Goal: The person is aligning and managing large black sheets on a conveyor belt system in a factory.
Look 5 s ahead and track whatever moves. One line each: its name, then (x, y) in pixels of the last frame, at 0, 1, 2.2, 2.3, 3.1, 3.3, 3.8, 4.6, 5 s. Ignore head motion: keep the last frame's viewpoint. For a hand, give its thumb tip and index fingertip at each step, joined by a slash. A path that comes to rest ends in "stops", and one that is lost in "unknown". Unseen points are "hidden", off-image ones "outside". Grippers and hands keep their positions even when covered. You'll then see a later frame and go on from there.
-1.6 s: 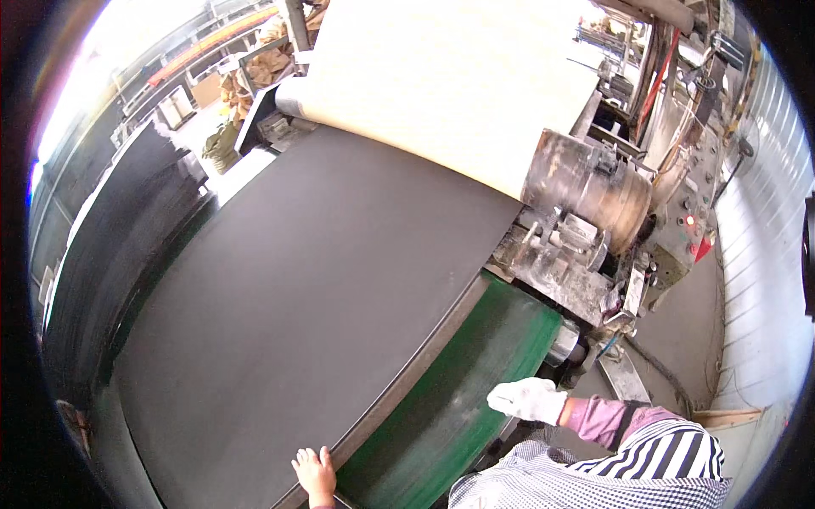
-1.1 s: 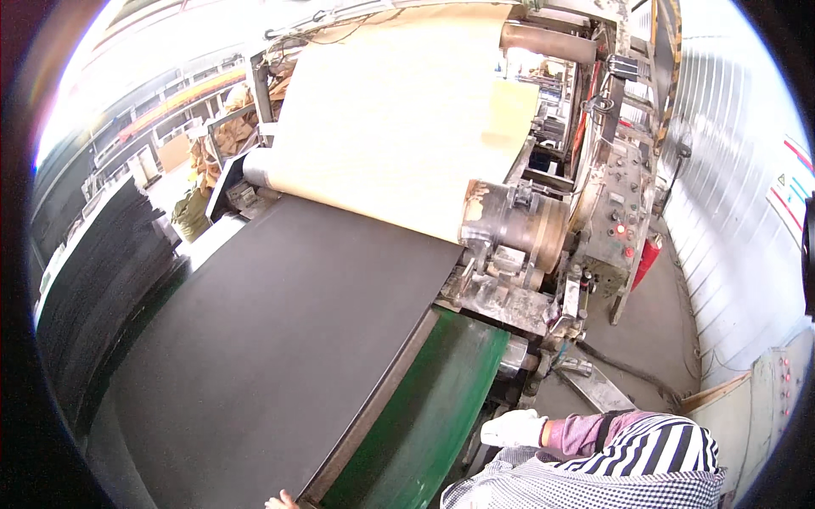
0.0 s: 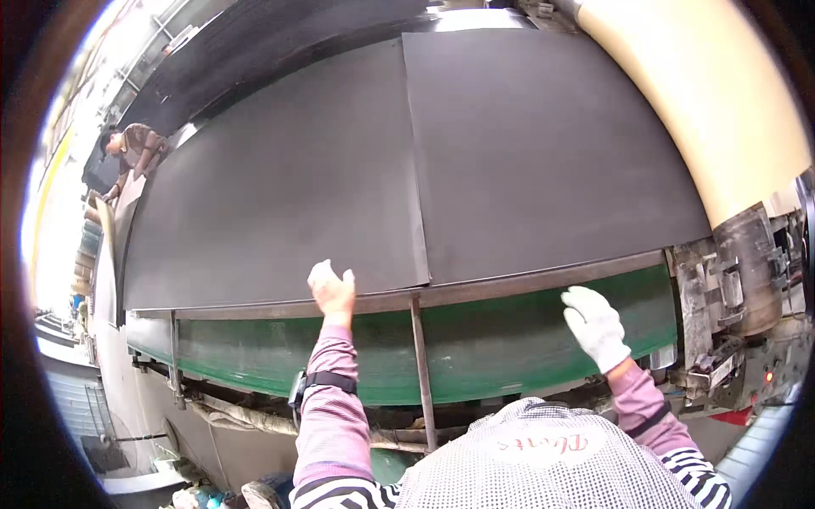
large black sheet: (280, 188) (591, 133) (516, 144) (515, 144) (537, 165) (548, 173) (636, 138) stops
large black sheet: hidden hidden (160, 195) (160, 195) (160, 195) (160, 195) (266, 191) (358, 168) (470, 158)
left hand: (350, 270)/(330, 259) (355, 293)/(354, 284) (381, 277)/(370, 283) (392, 277)/(379, 282) (351, 276)/(349, 267) (413, 274)/(404, 273) (346, 263)/(326, 262) (320, 279)/(318, 289) (365, 285)/(355, 288)
right hand: (569, 315)/(568, 301) (614, 237)/(622, 228) (568, 491)/(572, 489) (566, 490)/(571, 488) (560, 475)/(563, 473) (569, 469)/(573, 467) (594, 435)/(597, 433) (584, 452)/(587, 451) (560, 464)/(564, 466)

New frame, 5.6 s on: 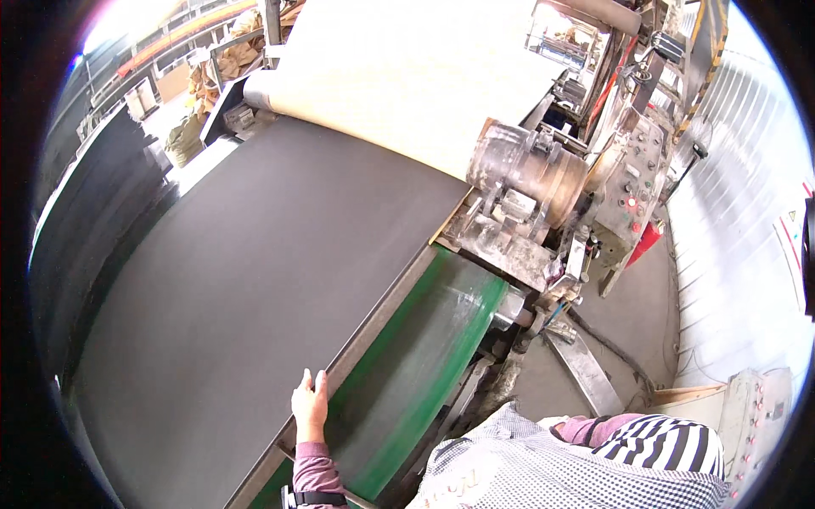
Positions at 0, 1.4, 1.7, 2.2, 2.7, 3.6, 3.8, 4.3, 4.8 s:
large black sheet: (261, 293) (277, 277) (254, 297) (288, 265) (288, 265) (288, 265) hidden hidden hidden
large black sheet: hidden (129, 457) (129, 457) (155, 407) (188, 352) (256, 275) (255, 287) (243, 318) (260, 292)
left hand: (320, 376)/(308, 374) (256, 456)/(246, 458) (301, 403)/(292, 418) (254, 461)/(234, 462) (224, 493)/(219, 498) (331, 373)/(313, 385) (316, 375)/(308, 365) (273, 433)/(271, 438) (258, 456)/(257, 458)
right hand: (529, 437)/(534, 434) (531, 435)/(536, 430) (548, 420)/(552, 416) (357, 364)/(345, 355) (358, 301)/(359, 301) (484, 385)/(480, 380) (508, 400)/(504, 396) (453, 444)/(416, 441) (499, 503)/outside

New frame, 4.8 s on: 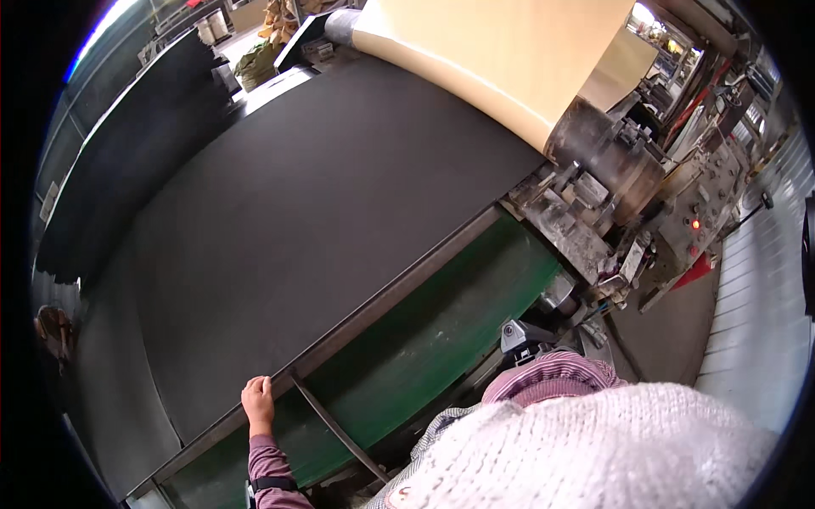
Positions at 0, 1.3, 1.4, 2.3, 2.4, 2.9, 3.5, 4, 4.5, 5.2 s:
large black sheet: (312, 216) (340, 169) (340, 169) (340, 169) (340, 169) hidden hidden hidden hidden hidden
large black sheet: (115, 382) (175, 296) (181, 287) (352, 155) (325, 184) (321, 195) (178, 301) (190, 297) (178, 259) (178, 259)
left hand: (266, 379)/(265, 380) (220, 415)/(207, 416) (216, 415)/(202, 415) (288, 372)/(285, 361) (309, 356)/(303, 346) (306, 335)/(290, 325) (332, 328)/(318, 325) (306, 347)/(293, 358) (257, 353)/(245, 351) (223, 398)/(216, 408)
right hand: (507, 491)/(478, 503) (339, 310)/(340, 294) (356, 296)/(356, 281) (477, 191)/(477, 183) (471, 209)/(467, 198) (488, 363)/(483, 353) (346, 452)/(292, 408) (340, 508)/(293, 507) (399, 302)/(386, 289) (365, 291)/(351, 269)

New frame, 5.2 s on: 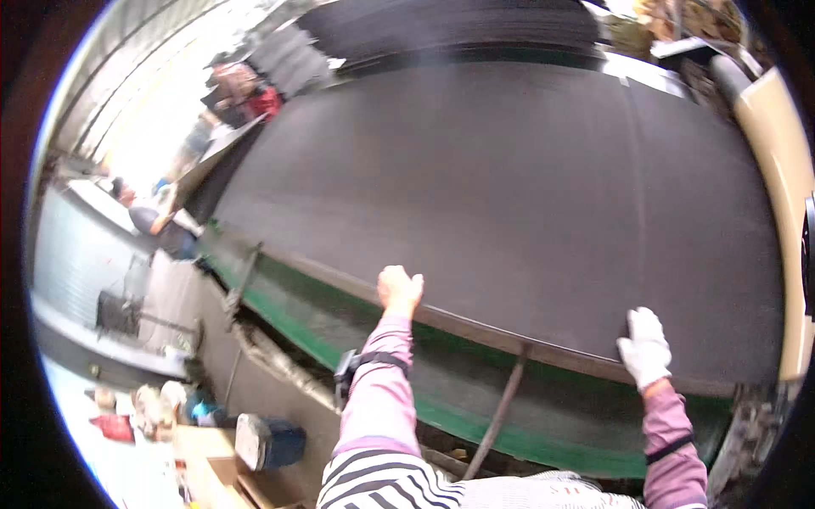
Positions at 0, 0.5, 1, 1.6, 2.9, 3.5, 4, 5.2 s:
large black sheet: (439, 197) (518, 177) (694, 246) (681, 250) (709, 268) (704, 259) (704, 259) hidden
large black sheet: hidden (230, 148) (230, 148) (230, 148) (230, 148) (453, 171) (558, 199) (696, 254)
left hand: (417, 276)/(400, 274) (465, 302)/(456, 295) (522, 332)/(519, 320) (493, 314)/(492, 298) (581, 343)/(566, 328) (454, 276)/(438, 255) (385, 276)/(372, 258) (545, 322)/(551, 299)
right hand: (625, 342)/(634, 313) (689, 364)/(714, 336) (690, 406)/(700, 389) (609, 501)/(612, 491) outside (660, 444)/(664, 434) (668, 338)/(671, 338) (649, 457)/(658, 442)

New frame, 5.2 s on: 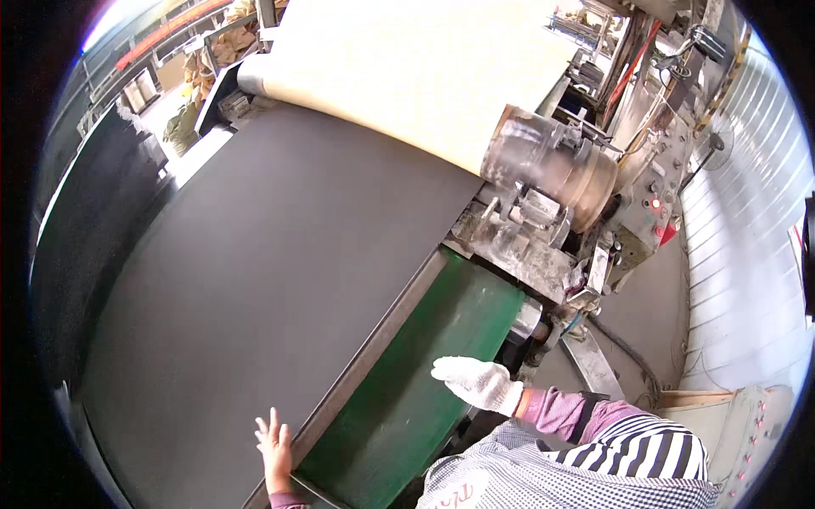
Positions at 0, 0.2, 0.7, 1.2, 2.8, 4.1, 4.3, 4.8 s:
large black sheet: (267, 280) (240, 325) (212, 360) (284, 284) (321, 204) hidden hidden hidden
large black sheet: hidden hidden hidden hidden (174, 396) (276, 263) (268, 269) (267, 288)
left hand: (285, 430)/(271, 413) (275, 458)/(257, 449) (292, 419)/(286, 411) (286, 439)/(252, 434) (267, 478)/(259, 484) (268, 469)/(262, 450) (290, 439)/(285, 422) (248, 465)/(238, 457)
right hand: (450, 382)/(436, 371) (491, 387)/(482, 377) (498, 406)/(494, 399) (514, 410)/(513, 404) (358, 317)/(353, 305) (450, 362)/(440, 351) (496, 402)/(490, 395) (536, 414)/(537, 412)

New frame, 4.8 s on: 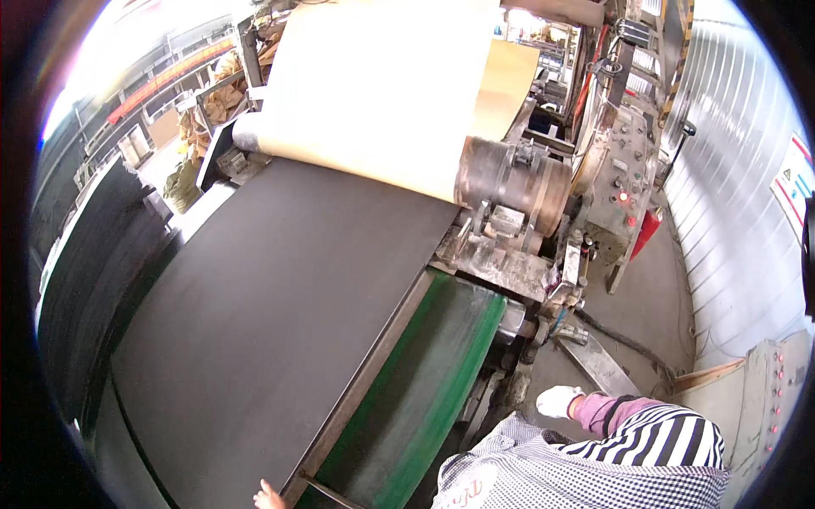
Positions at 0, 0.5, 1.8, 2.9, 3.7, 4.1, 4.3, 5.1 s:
large black sheet: (280, 318) (288, 310) (315, 243) hidden hidden hidden hidden hidden
large black sheet: (117, 464) (117, 464) (179, 398) (296, 278) (282, 309) (288, 302) (291, 300) (301, 291)
large black sheet: hidden hidden hidden hidden (111, 432) (111, 432) (111, 432) (181, 440)
left hand: (269, 487)/(258, 480) (303, 456)/(291, 464) (294, 474)/(288, 477) (304, 433)/(307, 432) (315, 427)/(305, 422) (267, 504)/(255, 496) (285, 486)/(278, 471) (275, 481)/(277, 485)
right hand: (540, 409)/(542, 408) (553, 415)/(556, 415) (331, 405)/(319, 383) (374, 304)/(364, 293) (541, 441)/(545, 438) (532, 440)/(535, 437) (532, 440)/(535, 437) (364, 387)/(350, 375)

